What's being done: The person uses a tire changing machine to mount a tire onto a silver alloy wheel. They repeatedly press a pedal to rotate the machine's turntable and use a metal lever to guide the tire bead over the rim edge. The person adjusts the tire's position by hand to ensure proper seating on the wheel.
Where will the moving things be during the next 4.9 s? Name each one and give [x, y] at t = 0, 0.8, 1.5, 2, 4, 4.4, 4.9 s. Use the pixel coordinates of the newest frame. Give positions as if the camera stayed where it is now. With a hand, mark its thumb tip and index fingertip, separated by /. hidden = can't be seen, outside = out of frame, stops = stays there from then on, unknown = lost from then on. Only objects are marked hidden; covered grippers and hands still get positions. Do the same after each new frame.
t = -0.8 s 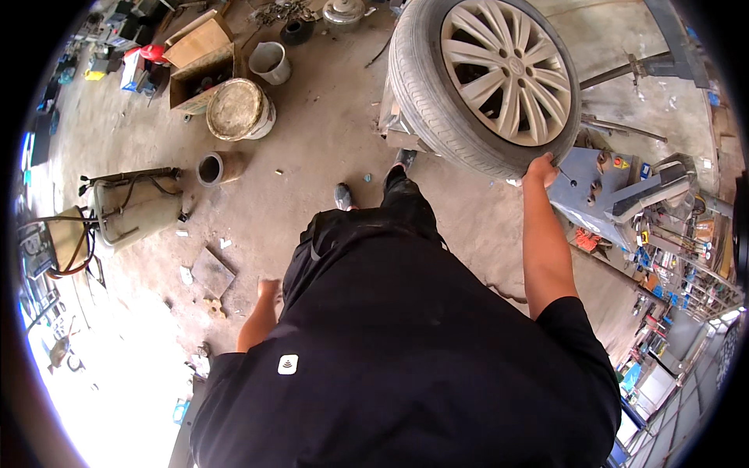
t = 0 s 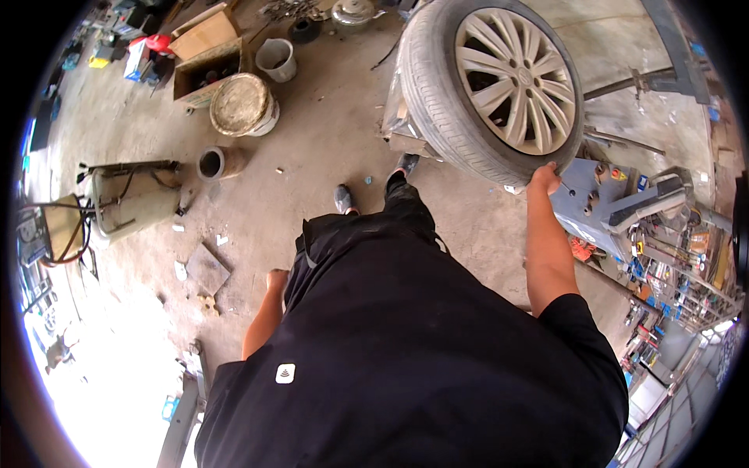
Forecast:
silver alloy wheel with black tire: [503, 87] [485, 82] [493, 84] [482, 84] [489, 82] [487, 90] [500, 73]
left hand: [284, 270]/[284, 271] [374, 106]/[381, 117] [394, 96]/[410, 94] [381, 106]/[395, 99] [366, 34]/[364, 60] [366, 38]/[365, 63] [392, 23]/[388, 30]
right hand: [553, 158]/[554, 172] [517, 169]/[503, 153] [515, 170]/[501, 157] [515, 170]/[501, 157] [541, 189]/[521, 193] [531, 196]/[514, 199] [443, 111]/[445, 108]

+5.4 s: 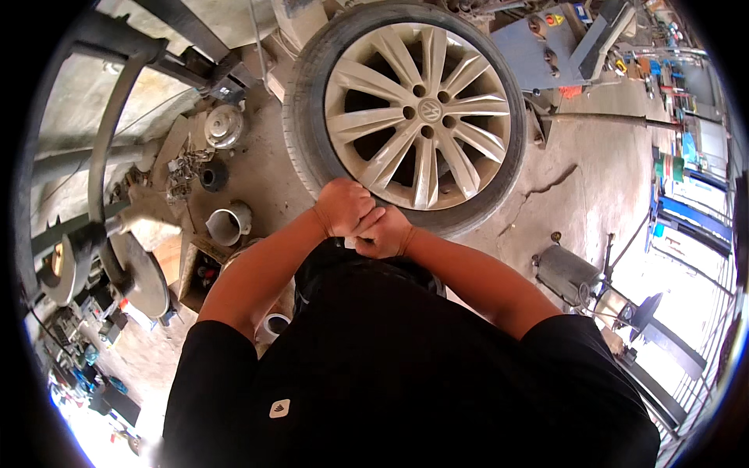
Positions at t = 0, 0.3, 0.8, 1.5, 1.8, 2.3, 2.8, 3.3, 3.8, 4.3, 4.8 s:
left hand: [380, 214]/[358, 214] [375, 224]/[354, 224] [291, 109]/[264, 118] [310, 115]/[282, 112] [305, 111]/[277, 110] [492, 233]/[503, 218] [489, 229]/[502, 211] outside [343, 4]/[324, 14] [324, 42]/[306, 55] [325, 58]/[300, 56]
right hand: [357, 244]/[364, 241] [356, 257]/[367, 250] [322, 232]/[318, 219] [324, 240]/[328, 232] [320, 232]/[323, 223] [526, 134]/[525, 138] [518, 91]/[513, 104] outside/[436, 13] [414, 2]/[420, 8] [319, 23]/[333, 28] [310, 29]/[319, 29]

